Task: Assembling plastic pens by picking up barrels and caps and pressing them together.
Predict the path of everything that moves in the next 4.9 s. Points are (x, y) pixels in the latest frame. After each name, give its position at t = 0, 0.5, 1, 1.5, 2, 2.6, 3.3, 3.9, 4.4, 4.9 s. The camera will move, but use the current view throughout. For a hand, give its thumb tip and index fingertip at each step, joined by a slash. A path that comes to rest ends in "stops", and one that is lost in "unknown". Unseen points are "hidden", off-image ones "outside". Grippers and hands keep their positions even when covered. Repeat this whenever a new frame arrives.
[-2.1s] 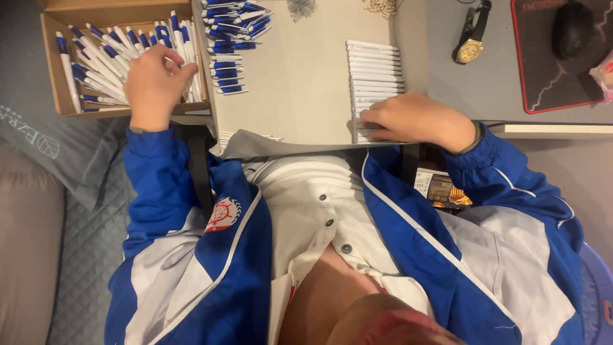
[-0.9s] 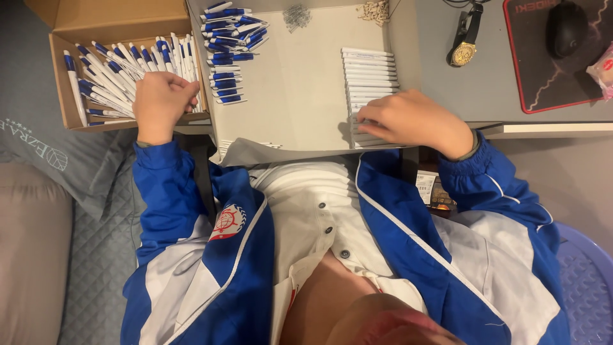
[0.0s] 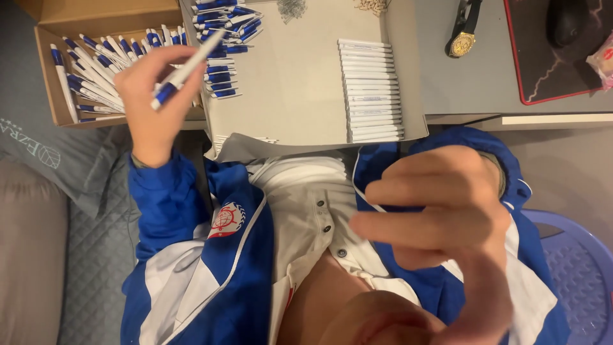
white pen barrel: (199, 58) (265, 90) (294, 108) (313, 95) (329, 100) stops
blue and white pen cap with clip: (166, 93) (219, 103) (245, 106) (265, 96) (288, 104) (290, 103) stops
left hand: (203, 61)/(199, 54) (268, 97)/(274, 82) (285, 116)/(296, 109) (270, 105)/(278, 90) (277, 111)/(283, 98) (282, 108)/(286, 100) (285, 108)/(288, 100) (286, 106)/(289, 99) stops
right hand: (414, 203)/(374, 230) (332, 99)/(321, 70) (319, 118)/(317, 105) (335, 100)/(346, 105) (348, 95)/(366, 115) (350, 90)/(357, 111) (348, 92)/(356, 110) (348, 92)/(358, 110) (349, 90)/(372, 106) (348, 90)/(374, 105)

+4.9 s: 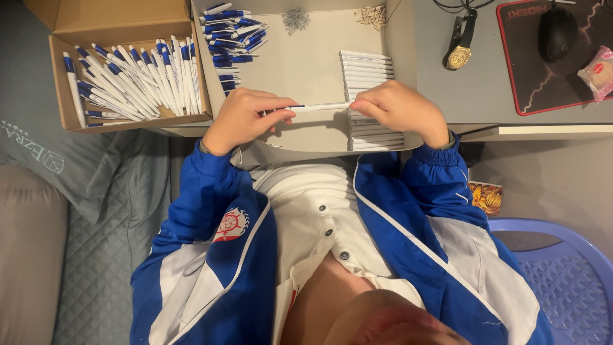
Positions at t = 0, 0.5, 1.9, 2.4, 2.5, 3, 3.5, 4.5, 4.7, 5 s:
right hand: (351, 99)/(376, 113) (352, 99)/(371, 115) (354, 103)/(357, 104) (355, 98)/(359, 113) (355, 98)/(360, 112) (354, 99)/(356, 110) (353, 101)/(356, 106) (354, 110)/(356, 101) stops

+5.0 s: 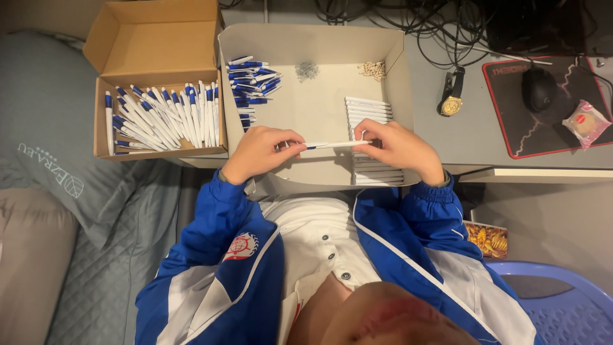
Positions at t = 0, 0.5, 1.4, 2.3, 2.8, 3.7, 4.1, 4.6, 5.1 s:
right hand: (359, 148)/(360, 140) (358, 145)/(360, 141) (359, 139)/(359, 148) (359, 147)/(361, 150) (361, 144)/(360, 149) (361, 143)/(360, 150) (360, 144)/(362, 147) (359, 146)/(361, 143) (359, 139)/(366, 153)

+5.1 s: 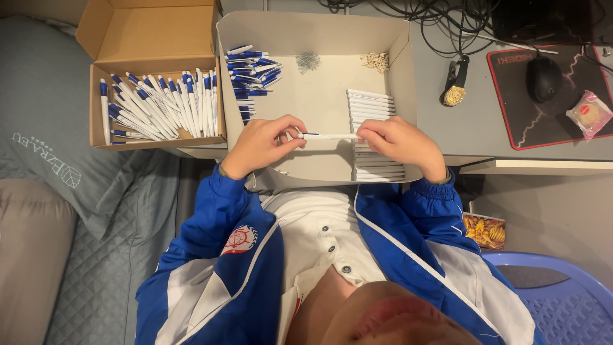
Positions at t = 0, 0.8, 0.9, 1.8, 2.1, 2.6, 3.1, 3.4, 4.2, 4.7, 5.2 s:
right hand: (360, 130)/(367, 144) (360, 135)/(362, 136) (360, 136)/(362, 134) (360, 131)/(356, 136) (359, 129)/(361, 142) (360, 133)/(357, 137) (359, 138)/(356, 132) (360, 136)/(356, 132) (359, 135)/(357, 138) (359, 140)/(358, 134) (358, 138)/(356, 133)

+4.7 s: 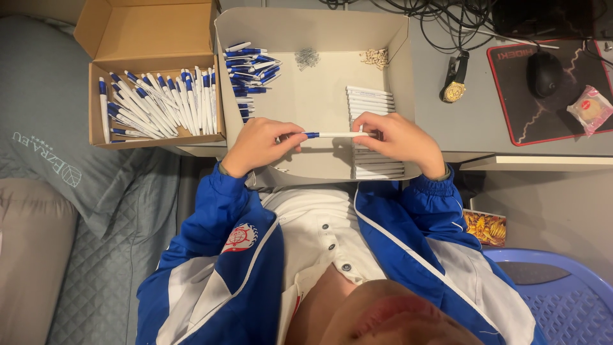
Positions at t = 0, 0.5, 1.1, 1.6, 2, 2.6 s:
white pen barrel: (343, 134) (343, 133) (343, 135) (343, 132) (343, 126) (351, 119)
blue and white pen cap with clip: (311, 135) (309, 133) (310, 135) (311, 132) (307, 123) (289, 108)
left hand: (303, 134)/(305, 140) (305, 136)/(306, 134) (303, 139)/(305, 134) (300, 132)/(304, 137) (299, 124)/(302, 121) (283, 109)/(284, 102)
right hand: (359, 138)/(357, 132) (358, 136)/(356, 131) (356, 129)/(355, 139) (357, 134)/(355, 131) (361, 131)/(356, 126) (365, 126)/(359, 122)

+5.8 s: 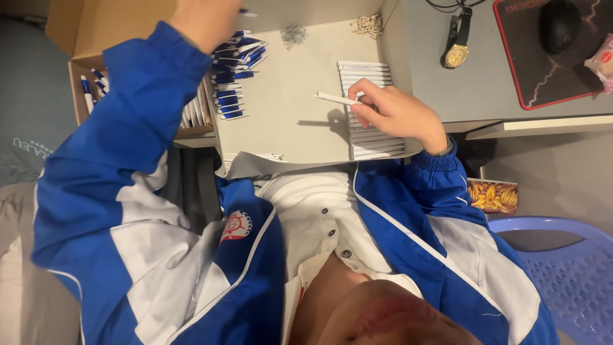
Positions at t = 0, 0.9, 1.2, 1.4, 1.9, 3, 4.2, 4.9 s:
white pen barrel: (340, 100) (338, 102) (337, 103) (337, 102) (338, 106) (323, 118) hidden hidden
thin white ink refill: hidden hidden hidden hidden hidden (312, 120) (289, 116) (258, 152)
right hand: (357, 106)/(352, 102) (353, 108)/(354, 104) (353, 108)/(354, 105) (353, 108)/(354, 105) (357, 110)/(348, 105) (317, 124)/(318, 117) (319, 106)/(324, 111) (315, 23)/(302, 25)

